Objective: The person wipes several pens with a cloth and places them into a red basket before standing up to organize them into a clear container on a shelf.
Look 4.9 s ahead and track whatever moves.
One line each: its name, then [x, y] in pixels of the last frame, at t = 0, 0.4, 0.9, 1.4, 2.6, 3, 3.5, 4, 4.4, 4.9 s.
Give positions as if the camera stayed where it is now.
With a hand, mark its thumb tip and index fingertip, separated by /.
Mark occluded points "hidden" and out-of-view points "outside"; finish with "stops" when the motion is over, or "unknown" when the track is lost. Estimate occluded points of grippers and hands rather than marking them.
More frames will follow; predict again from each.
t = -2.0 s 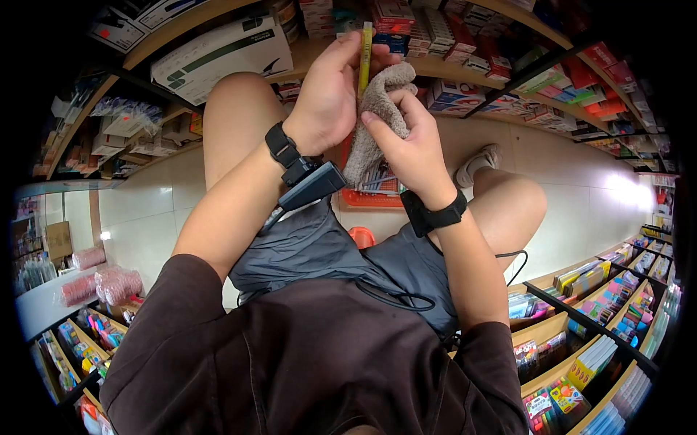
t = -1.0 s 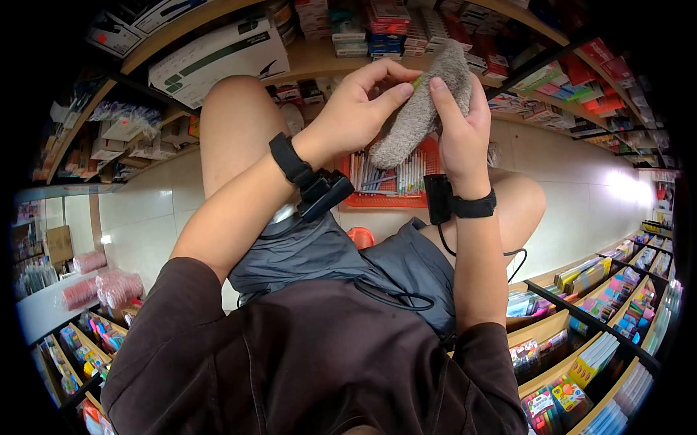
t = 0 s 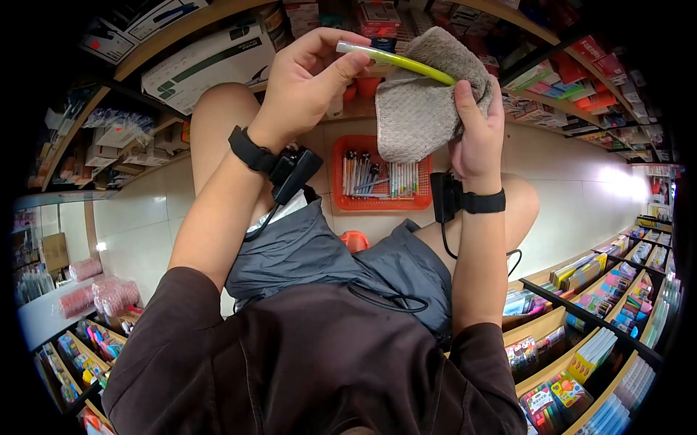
yellow highlighter pen: [401, 61] [392, 62] [382, 61] [369, 64] [353, 59] [356, 64] [357, 67] [359, 68] [343, 66] [383, 72]
gray cloth: [425, 98] [419, 98] [409, 119] [383, 149] [364, 139] [360, 145] [354, 161] [356, 163] [381, 119] [382, 123]
left hand: [362, 59]/[366, 44] [350, 49]/[348, 57] [344, 41]/[345, 55] [343, 39]/[351, 39] [335, 35]/[353, 35] [343, 40]/[364, 42] [342, 41]/[368, 45] [341, 41]/[372, 44] [332, 37]/[358, 39] [372, 63]/[392, 65]
right hand: [462, 84]/[460, 66] [451, 87]/[453, 80] [438, 84]/[426, 71] [406, 94]/[387, 98] [366, 108]/[368, 100] [358, 118]/[360, 111] [359, 123]/[352, 117] [357, 124]/[354, 117] [390, 101]/[398, 81] [377, 111]/[394, 90]

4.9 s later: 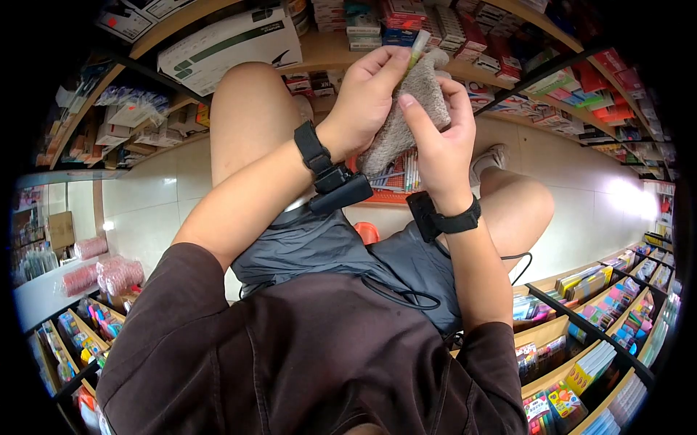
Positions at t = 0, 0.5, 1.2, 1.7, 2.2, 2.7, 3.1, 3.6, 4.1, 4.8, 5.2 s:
yellow highlighter pen: [412, 62] [437, 78] [436, 92] [435, 93] [417, 118] [424, 130] [424, 130] [438, 96] [393, 36] [369, 33] outside
gray cloth: [408, 113] [434, 109] [446, 99] [445, 105] [455, 111] [454, 110] [456, 112] [450, 110] [465, 87] [368, 122] [400, 16]
left hand: [401, 53]/[421, 56] [430, 79]/[439, 77] [432, 98]/[436, 88] [430, 98]/[435, 88] [428, 88]/[442, 97] [434, 95]/[445, 99] [436, 95]/[445, 101] [430, 103]/[433, 88] [391, 40]/[390, 35] [361, 13]/[354, 7] outside
right hand: [404, 101]/[422, 81] [449, 87]/[463, 77] [458, 79]/[457, 70] [454, 79]/[453, 73] [464, 80]/[455, 72] [464, 81]/[456, 73] [462, 80]/[457, 74] [457, 81]/[451, 75] [494, 74]/[495, 69] [382, 94]/[385, 68] outside

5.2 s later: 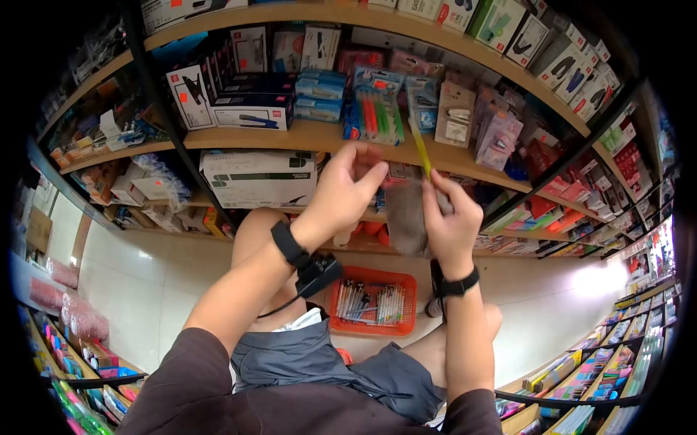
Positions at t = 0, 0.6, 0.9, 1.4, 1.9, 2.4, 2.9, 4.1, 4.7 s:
yellow highlighter pen: [420, 147] [392, 114] [391, 115] hidden hidden hidden hidden hidden hidden
gray cloth: [406, 215] [396, 188] [414, 182] [402, 185] [396, 185] [397, 189] [393, 194] hidden [388, 307]
bunch of colored highlighter pens: [378, 115] [378, 115] [383, 115] [380, 112] [381, 112] [380, 110] [380, 111] [382, 169] [420, 260]
left hand: [386, 166]/[379, 153] [366, 149]/[358, 113] [372, 147]/[362, 111] [369, 147]/[367, 118] [365, 141]/[366, 117] [376, 141]/[379, 116] [377, 142]/[377, 115] [410, 167]/[406, 176] [449, 269]/[438, 254]
right hand: [426, 186]/[432, 174] [393, 147]/[394, 123] [414, 118]/[427, 118] [376, 118]/[389, 121] [379, 120]/[381, 118] [383, 118]/[376, 115] [379, 124]/[370, 117] [388, 231]/[399, 188] [437, 241]/[414, 229]

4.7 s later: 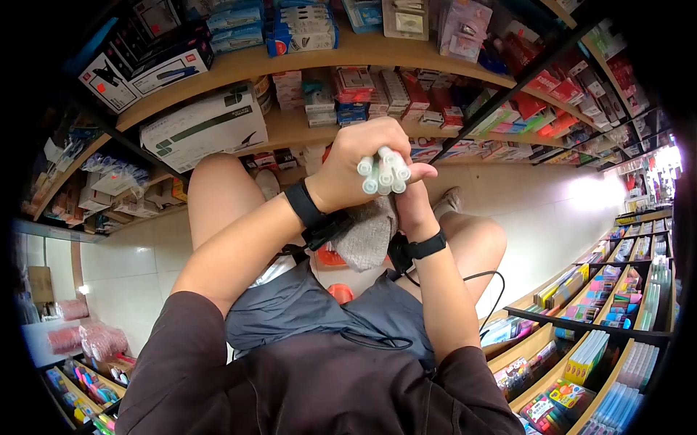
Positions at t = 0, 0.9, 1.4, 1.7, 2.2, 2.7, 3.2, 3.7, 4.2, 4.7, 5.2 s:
yellow highlighter pen: hidden hidden hidden hidden hidden hidden [348, 158] [416, 171] [597, 35] hidden hidden
gray cloth: [365, 234] [396, 200] [396, 217] [384, 222] [401, 185] [293, 13] [299, 16] [299, 16] hidden hidden hidden
bunch of colored highlighter pens: [384, 172] [398, 175] [395, 191] [395, 197] [373, 157] [278, 104] [349, 138] [411, 180] [585, 55] hidden hidden
red highlighter pen: hidden hidden hidden hidden hidden hidden hidden [419, 181] [593, 78] hidden hidden
left hand: [422, 177]/[402, 159] [378, 169]/[393, 161] [375, 193]/[387, 182] [374, 196]/[385, 186] [372, 168]/[365, 155] [300, 84]/[280, 93] [377, 95]/[373, 119] [418, 155]/[431, 177] [577, 52]/[578, 86] unknown
right hand: [402, 145]/[373, 136] [436, 146]/[427, 133] [424, 143]/[400, 139] [415, 146]/[389, 149] [386, 118]/[402, 105] [265, 49]/[253, 24] [401, 92]/[381, 74] [442, 138]/[429, 150] [552, 57]/[536, 63] unknown

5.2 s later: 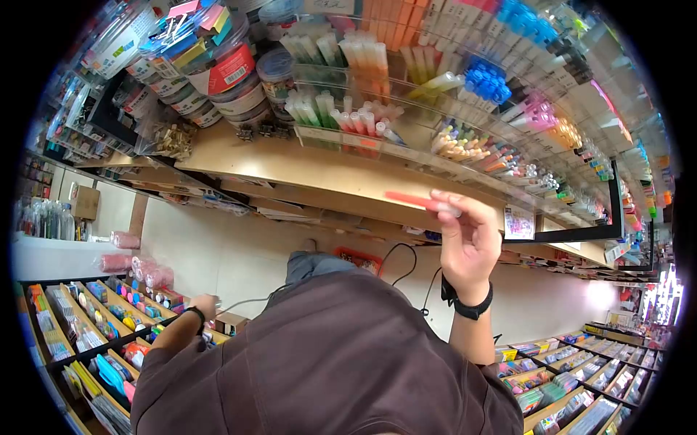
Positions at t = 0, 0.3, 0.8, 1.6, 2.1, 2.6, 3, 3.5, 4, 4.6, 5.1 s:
yellow highlighter pen: hidden hidden hidden [305, 196] [325, 252] [314, 270] [294, 244] [295, 223] [304, 234] stops
bunch of colored highlighter pens: [280, 252] [235, 234] [317, 168] [307, 190] [331, 249] [315, 268] [299, 238] [297, 219] [307, 233] [299, 227] [301, 228]
red highlighter pen: [419, 202] [384, 123] [362, 119] hidden hidden hidden hidden hidden hidden hidden hidden
red highlighter pen: hidden hidden hidden [312, 192] [334, 249] [317, 278] [361, 119] [347, 122] hidden hidden hidden
teal highlighter pen: hidden hidden hidden hidden hidden hidden hidden [310, 219] [319, 234] [318, 206] [337, 61]
left hand: [214, 311]/[217, 304] [250, 231]/[255, 231] [346, 167]/[355, 165] [315, 152]/[341, 137] [323, 179]/[352, 222] [323, 220]/[345, 259] [306, 196]/[308, 216] [297, 182]/[325, 180] [313, 195]/[342, 201] [300, 190]/[331, 187] [301, 190]/[329, 182]
right hand: [440, 212]/[452, 198] [400, 130]/[406, 111] [370, 125]/[368, 105] [353, 185]/[358, 172] [346, 210]/[340, 193] [326, 255]/[335, 243] [390, 109]/[402, 96] [364, 139]/[355, 115] [328, 193]/[327, 186] [323, 173]/[324, 162] [369, 52]/[381, 20]

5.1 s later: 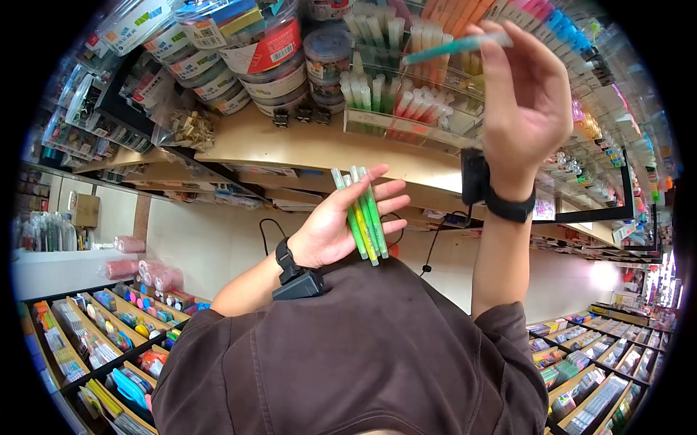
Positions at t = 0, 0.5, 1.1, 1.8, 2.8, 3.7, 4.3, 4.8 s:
yellow highlighter pen: [362, 223] [359, 224] [361, 221] [364, 223] [348, 211] [357, 204] [335, 187] [338, 194]
bunch of colored highlighter pens: [363, 217] [360, 219] [363, 218] [366, 219] [350, 206] [356, 199] [334, 184] [337, 191]
teal highlighter pen: [455, 47] [413, 29] [400, 17] [396, 31] hidden hidden hidden hidden
green highlighter pen: [375, 215] [372, 218] [375, 217] [377, 218] [365, 201] [390, 164] [383, 96] [373, 95]
left hand: [364, 177]/[388, 168] [363, 177]/[387, 173] [367, 177]/[392, 174] [371, 183]/[394, 178] [343, 152]/[383, 140] [364, 154]/[402, 151] [325, 136]/[360, 129] [332, 146]/[364, 141]
right hand: [491, 47]/[508, 22] [422, 9]/outside outside [413, 34]/[404, 20] [415, 16]/[417, 7] [418, 116]/[409, 114] [401, 62]/[397, 47] [377, 74]/[380, 69]

